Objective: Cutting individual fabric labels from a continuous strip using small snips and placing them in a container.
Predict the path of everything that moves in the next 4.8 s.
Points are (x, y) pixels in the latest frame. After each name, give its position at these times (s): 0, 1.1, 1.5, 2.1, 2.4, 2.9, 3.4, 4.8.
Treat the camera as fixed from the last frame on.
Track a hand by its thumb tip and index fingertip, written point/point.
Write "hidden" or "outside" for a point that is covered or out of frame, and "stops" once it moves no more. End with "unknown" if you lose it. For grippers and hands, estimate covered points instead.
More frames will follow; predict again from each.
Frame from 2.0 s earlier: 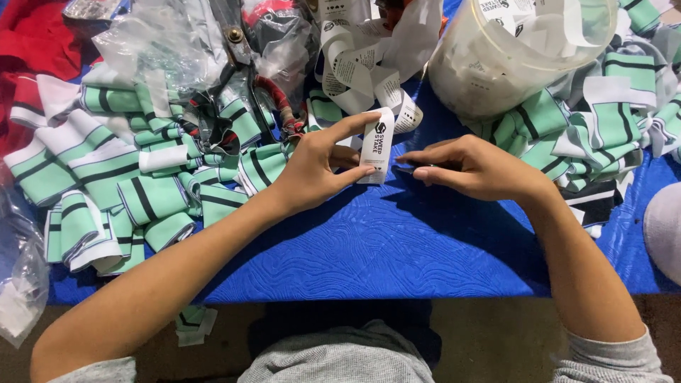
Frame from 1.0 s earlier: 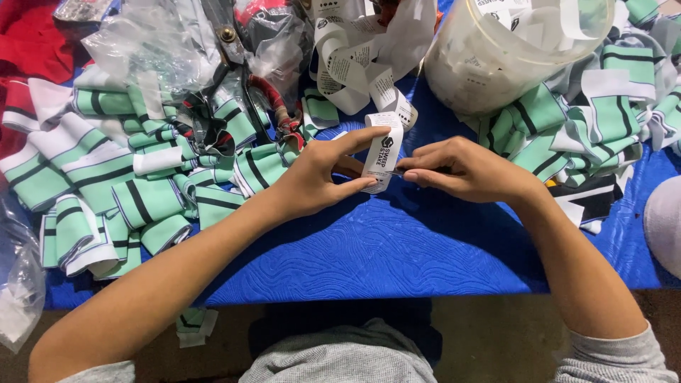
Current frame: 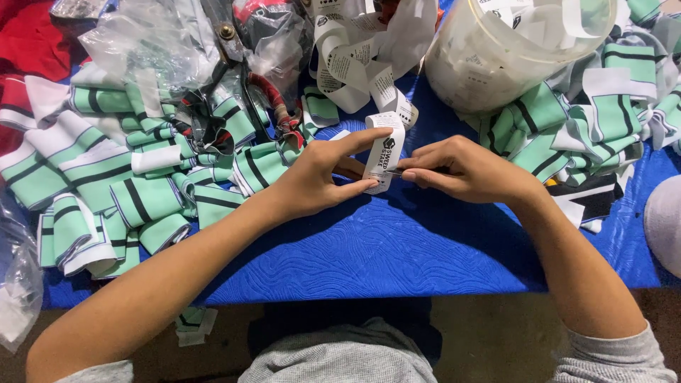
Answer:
small red and black thread snips: (411, 170) (410, 171) (410, 170) (408, 171) (407, 171) (405, 172) (405, 173) (419, 156)
left hand: (374, 182)/(393, 125) (374, 183)/(392, 125) (375, 184)/(393, 126) (376, 183)/(394, 125) (376, 183)/(395, 126) (375, 183)/(393, 126) (375, 185)/(394, 129) (372, 166)/(376, 101)
right hand: (403, 173)/(417, 195) (400, 172)/(416, 196) (401, 172)/(401, 190) (400, 171)/(392, 186) (398, 172)/(382, 180) (396, 174)/(380, 175) (397, 176)/(381, 176) (402, 152)/(389, 159)

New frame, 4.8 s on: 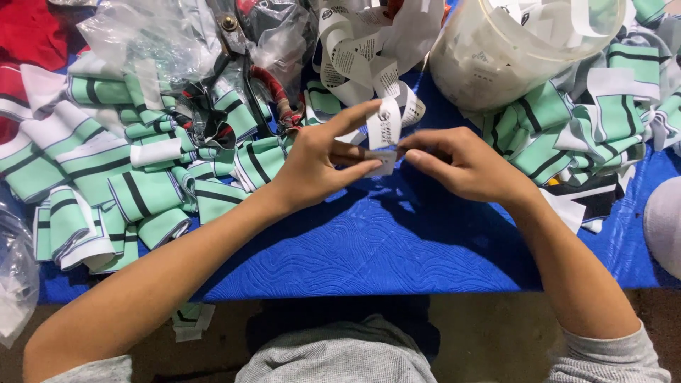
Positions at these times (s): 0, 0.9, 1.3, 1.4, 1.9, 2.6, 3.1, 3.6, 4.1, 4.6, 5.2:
small red and black thread snips: (424, 153) (563, 88) (548, 109) (527, 113) (439, 141) (439, 173) (431, 166) (438, 187) (434, 182) (432, 195) (426, 192)
long white printed label strip: (392, 100) (388, 97) (390, 97) (392, 98) (393, 104) (372, 111) (375, 121) (375, 123) (377, 120) (379, 127) (378, 130)
left hand: (376, 163)/(382, 96) (363, 131)/(368, 117) (367, 138)/(379, 128) (373, 142)/(381, 132) (379, 158)/(380, 104) (371, 153)/(373, 99) (374, 178)/(380, 131) (374, 188)/(379, 143) (364, 174)/(376, 128) (373, 201)/(397, 160) (372, 200)/(396, 174)
right hand: (407, 149)/(393, 156) (551, 84)/(527, 32) (542, 84)/(556, 17) (507, 96)/(491, 60) (396, 150)/(403, 148) (423, 157)/(389, 148) (434, 164)/(441, 193) (435, 200)/(411, 184) (432, 194)/(411, 184) (428, 198)/(407, 187) (425, 196)/(403, 185)

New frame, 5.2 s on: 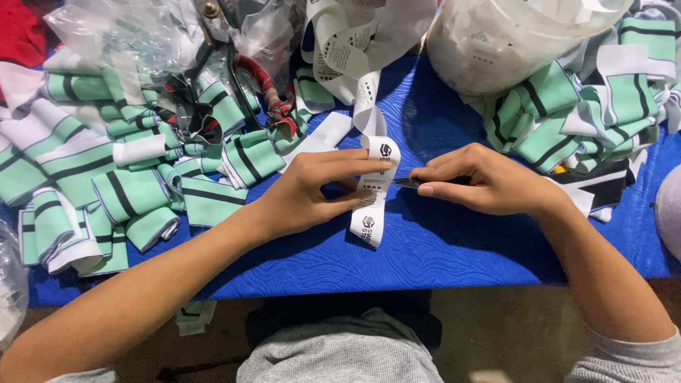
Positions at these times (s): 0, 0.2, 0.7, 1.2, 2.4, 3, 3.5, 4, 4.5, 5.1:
left hand: (366, 194)/(390, 166) (364, 192)/(388, 164) (370, 196)/(398, 165) (369, 198)/(395, 167) (370, 203)/(395, 171) (369, 204)/(395, 171) (374, 204)/(404, 172) (372, 205)/(402, 171) (373, 207)/(402, 174) (376, 207)/(405, 177)
right hand: (422, 188)/(398, 176) (418, 189)/(395, 175) (416, 190)/(391, 174) (417, 190)/(394, 177) (416, 189)/(390, 180) (416, 188)/(391, 179) (412, 189)/(388, 182) (411, 191)/(388, 187) (409, 192)/(384, 184) (409, 192)/(389, 196)

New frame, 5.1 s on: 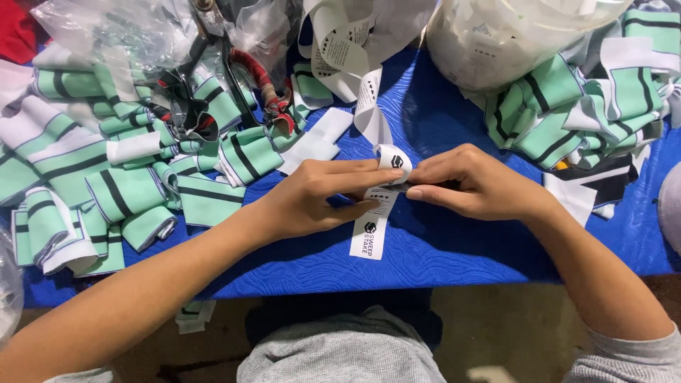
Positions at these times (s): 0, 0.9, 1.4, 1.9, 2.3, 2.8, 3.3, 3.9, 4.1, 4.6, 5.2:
small red and black thread snips: (413, 186) (413, 185) (412, 185) (413, 186) (412, 185) (410, 185) (428, 163) (426, 141) (421, 138) stops
long white printed label strip: (369, 119) (370, 120) (369, 118) (370, 119) (370, 120) (370, 120) (362, 88) stops
white printed fabric label: hidden hidden hidden hidden hidden hidden (364, 123) (361, 170) (360, 163) (366, 153) (386, 167)
white printed fabric label: hidden hidden hidden hidden hidden hidden (356, 190) (356, 193) (367, 174) (357, 169) (335, 167)
left hand: (375, 204)/(405, 173) (376, 205)/(406, 171) (375, 205)/(405, 171) (376, 205)/(407, 173) (376, 204)/(408, 172) (378, 205)/(409, 173) (362, 159)/(372, 108) (355, 187)/(364, 178) (360, 172)/(376, 158) (363, 155)/(367, 146) (360, 171)/(373, 168)
right hand: (409, 188)/(388, 192) (405, 188)/(390, 198) (404, 188)/(383, 191) (400, 188)/(386, 199) (403, 186)/(386, 193) (403, 187)/(391, 196) (410, 169)/(397, 164) (412, 151)/(411, 108) (408, 170)/(411, 142) (400, 165)/(389, 165) (434, 179)/(389, 112)

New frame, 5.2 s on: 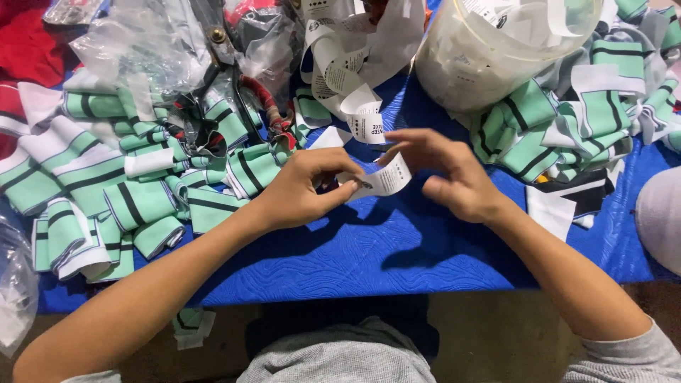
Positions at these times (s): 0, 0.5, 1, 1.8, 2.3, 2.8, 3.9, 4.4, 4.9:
long white printed label strip: (359, 106) (359, 106) (359, 106) (359, 106) (359, 106) (367, 115) (376, 118) (381, 118) (366, 109)
white printed fabric label: (381, 181) (369, 164) (375, 143) (372, 132) (377, 134) (547, 22) (544, 30) stops
white printed fabric label: (335, 179) (319, 178) stops
left hand: (358, 184)/(369, 181) (344, 147)/(347, 140) (383, 98)/(389, 88) (367, 110)/(375, 114) (366, 112)/(377, 113) (362, 109)/(370, 92) (361, 115)/(365, 113) (376, 127)/(378, 118) (372, 109)/(354, 99)
right hand: (421, 189)/(383, 132) (394, 184)/(388, 176) (372, 153)/(376, 169) (367, 168)/(381, 183) (404, 143)/(389, 135) (485, 122)/(554, 12) (404, 138)/(412, 139) (425, 104)/(439, 68) (373, 160)/(376, 152)

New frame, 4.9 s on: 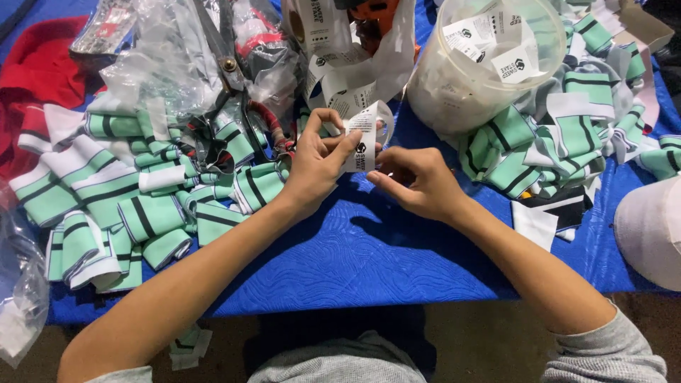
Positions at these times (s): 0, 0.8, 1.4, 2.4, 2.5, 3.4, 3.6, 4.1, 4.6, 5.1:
small red and black thread snips: hidden hidden (409, 182) (400, 177) (399, 183) (410, 162) (414, 157) (418, 166) (422, 165) (414, 179)
long white printed label strip: (364, 130) (362, 140) (359, 140) (369, 160) (367, 161) (374, 155) (382, 160) (378, 159) (356, 153) (344, 152)
left hand: (369, 130)/(353, 121) (356, 131)/(352, 108) (351, 138)/(356, 115) (363, 138)/(356, 105) (358, 133)/(348, 96) (372, 154)/(373, 132) (379, 161)/(381, 141) (374, 142)/(382, 147) (352, 120)/(367, 121) (342, 113)/(353, 94)
right hand: (370, 176)/(373, 169) (375, 190)/(387, 199) (396, 197)/(397, 168) (378, 198)/(394, 206) (380, 204)/(394, 212) (379, 164)/(386, 155) (379, 153)/(389, 152) (386, 168)/(378, 146) (381, 169)/(373, 147) (376, 197)/(362, 177)

